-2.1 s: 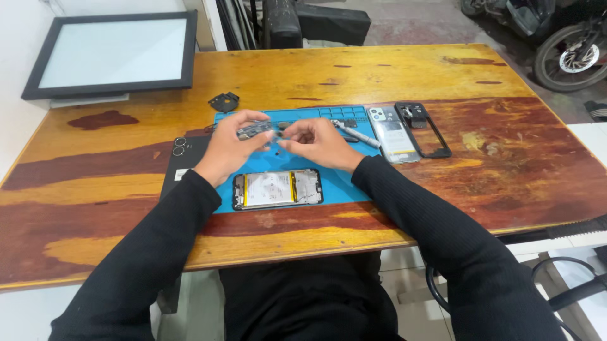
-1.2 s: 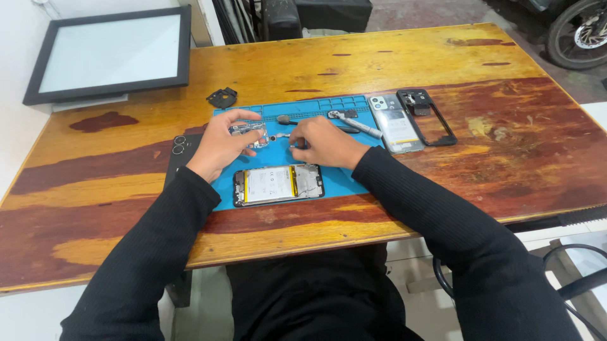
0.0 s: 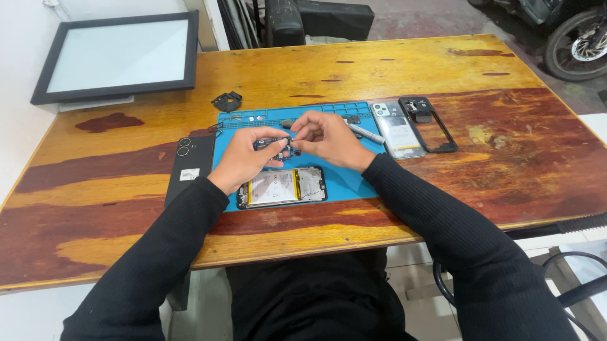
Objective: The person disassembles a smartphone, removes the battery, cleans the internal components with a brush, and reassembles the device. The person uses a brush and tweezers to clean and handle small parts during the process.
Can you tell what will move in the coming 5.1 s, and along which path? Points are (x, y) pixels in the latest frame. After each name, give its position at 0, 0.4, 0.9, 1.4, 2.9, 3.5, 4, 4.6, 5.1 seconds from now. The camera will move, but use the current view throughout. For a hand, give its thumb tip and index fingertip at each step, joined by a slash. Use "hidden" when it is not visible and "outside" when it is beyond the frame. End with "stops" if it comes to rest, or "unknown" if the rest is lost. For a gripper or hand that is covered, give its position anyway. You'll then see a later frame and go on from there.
phone motherboard: (275, 149) (275, 148) (278, 148) (278, 150) (270, 148) (262, 143) (259, 136) (265, 140) (268, 142)
metal pry tool: hidden hidden hidden hidden (303, 140) (303, 128) (298, 132) (294, 131) (293, 131)
left hand: (284, 143)/(291, 137) (286, 143)/(290, 140) (285, 138)/(291, 137) (286, 140)/(293, 139) (272, 138)/(275, 126) (270, 140)/(268, 131) (265, 129)/(263, 122) (268, 133)/(268, 118) (270, 135)/(265, 119)
right hand: (295, 145)/(295, 133) (296, 147)/(293, 134) (294, 142)/(292, 143) (295, 143)/(292, 143) (313, 144)/(312, 135) (320, 129)/(318, 128) (311, 134)/(312, 133) (306, 136)/(308, 135) (304, 134)/(307, 135)

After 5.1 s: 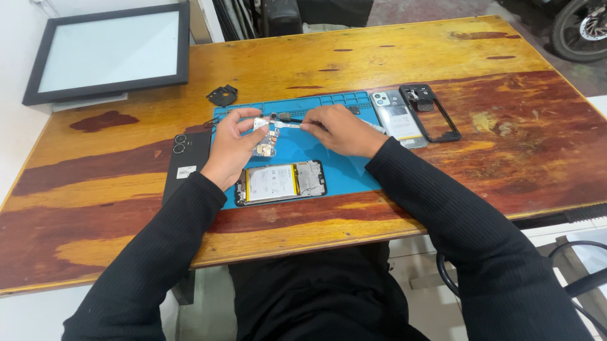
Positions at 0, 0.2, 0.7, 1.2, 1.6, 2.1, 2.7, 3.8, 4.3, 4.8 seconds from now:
phone motherboard: (266, 137) (265, 139) (263, 147) (262, 149) (266, 144) (273, 142) (268, 148) (262, 155) (271, 141) (277, 137)
metal pry tool: (291, 125) (290, 126) (289, 132) (296, 122) (294, 128) (290, 129) (288, 133) (288, 139) (291, 125) (288, 126)
left hand: (268, 129)/(262, 113) (269, 128)/(267, 112) (268, 128)/(271, 120) (273, 134)/(270, 122) (276, 140)/(268, 117) (275, 133)/(281, 125) (270, 126)/(277, 133) (271, 132)/(276, 144) (264, 123)/(272, 129) (266, 119)/(275, 123)
right hand: (303, 128)/(306, 129) (302, 128)/(307, 131) (299, 134)/(302, 133) (305, 124)/(310, 126) (304, 128)/(309, 130) (300, 131)/(305, 132) (297, 134)/(303, 137) (298, 138)/(304, 143) (302, 127)/(308, 129) (295, 131)/(302, 134)

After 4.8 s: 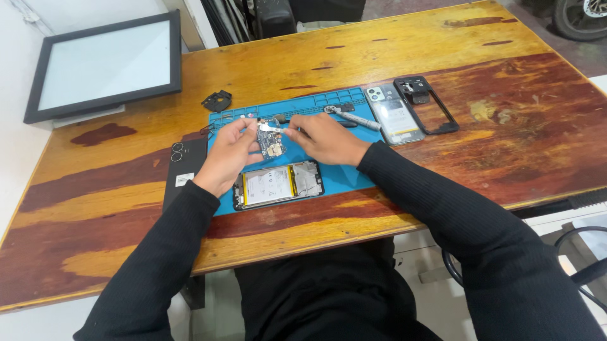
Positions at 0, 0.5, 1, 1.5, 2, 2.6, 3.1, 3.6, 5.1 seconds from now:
phone motherboard: (269, 141) (268, 147) (265, 151) (265, 151) (267, 145) (268, 152) (272, 153) stops
metal pry tool: (279, 130) (278, 135) (276, 137) (282, 129) (270, 140) (285, 128) (281, 123) stops
left hand: (256, 124)/(266, 127) (258, 127)/(267, 135) (259, 128)/(268, 139) (256, 130)/(270, 135) (261, 137)/(264, 131) (272, 143)/(274, 134) (277, 145)/(280, 137) stops
right hand: (286, 134)/(294, 137) (286, 137)/(290, 138) (289, 138)/(294, 141) (288, 134)/(302, 139) (277, 152)/(285, 156) (288, 138)/(292, 138) stops

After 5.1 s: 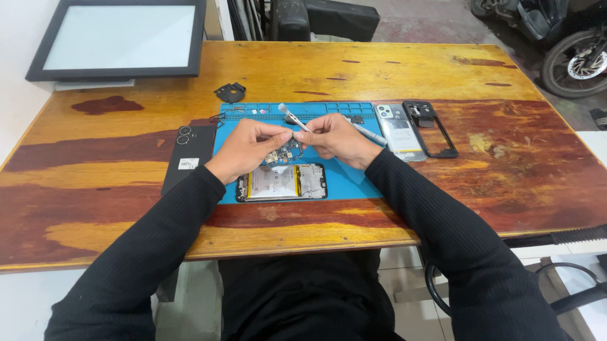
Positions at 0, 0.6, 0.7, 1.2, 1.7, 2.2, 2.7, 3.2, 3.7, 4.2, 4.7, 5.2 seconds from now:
phone motherboard: (283, 152) (284, 154) (284, 154) (284, 155) (280, 145) (274, 134) (289, 139) (289, 126) (295, 131) (295, 130) (300, 127) (300, 126)
metal pry tool: (297, 119) (297, 120) (297, 121) (295, 120) (301, 117) (295, 140) (314, 140) stops
left hand: (288, 138)/(295, 134) (291, 141)/(295, 135) (290, 142)/(295, 134) (291, 141)/(297, 136) (282, 131)/(283, 128) (274, 128)/(272, 116) (285, 137)/(282, 126) (285, 133)/(277, 120) (285, 130)/(290, 129) (285, 130)/(291, 127) (288, 134)/(294, 124) (290, 139)/(294, 123)
right hand: (300, 134)/(302, 142) (299, 137)/(300, 141) (298, 138)/(299, 142) (299, 134)/(302, 146) (303, 124)/(309, 133) (306, 160)/(302, 153) (299, 128)/(296, 133) (296, 128)/(294, 132) (298, 144)/(298, 141) (296, 140)/(298, 139) (299, 138)/(303, 137) (300, 135)/(305, 136)

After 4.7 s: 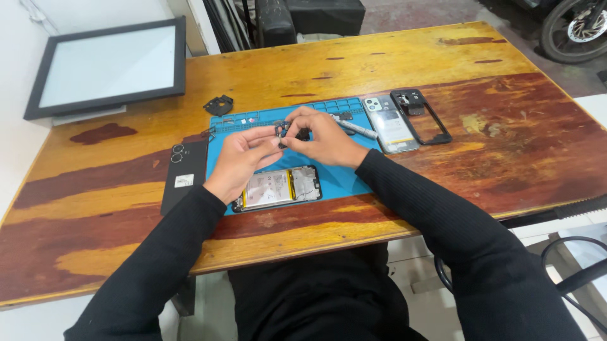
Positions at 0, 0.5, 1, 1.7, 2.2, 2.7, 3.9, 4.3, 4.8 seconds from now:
left hand: (275, 141)/(281, 131) (278, 145)/(280, 130) (275, 143)/(277, 127) (268, 135)/(273, 126) (269, 136)/(275, 128) (270, 137)/(276, 127) (292, 154)/(280, 119) (282, 142)/(277, 119) (280, 141)/(277, 117)
right hand: (287, 143)/(291, 142) (287, 141)/(293, 141) (290, 149)/(286, 140) (289, 149)/(283, 140) (285, 150)/(283, 142) (286, 146)/(282, 139) (291, 122)/(287, 121) (285, 132)/(285, 128) (283, 133)/(284, 125)

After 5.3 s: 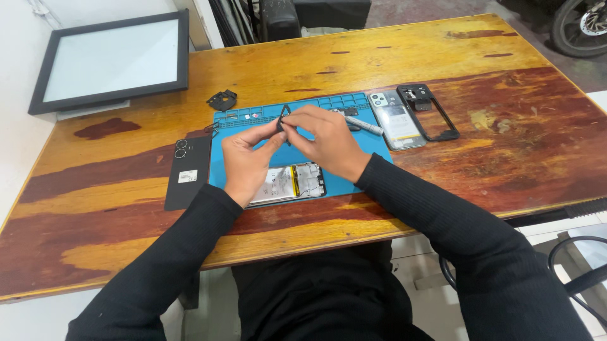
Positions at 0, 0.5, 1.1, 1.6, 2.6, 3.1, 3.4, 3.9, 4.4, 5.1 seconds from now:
phone motherboard: (284, 120) (282, 120) (280, 125) (279, 131) (285, 137) (286, 142) (286, 145) (284, 143) (270, 129) (263, 126)
left hand: (282, 136)/(282, 121) (282, 134)/(279, 117) (276, 131)/(275, 113) (275, 128)/(275, 113) (280, 132)/(283, 122) (285, 135)/(285, 124) (285, 138)/(287, 131) (283, 136)/(284, 127) (257, 117)/(262, 114) (247, 114)/(251, 116)
right hand: (286, 128)/(286, 120) (285, 136)/(283, 120) (292, 136)/(282, 116) (286, 132)/(280, 119) (291, 127)/(288, 120) (289, 127)/(290, 123) (288, 130)/(292, 127) (291, 126)/(290, 122) (292, 110)/(294, 111) (285, 131)/(283, 124)

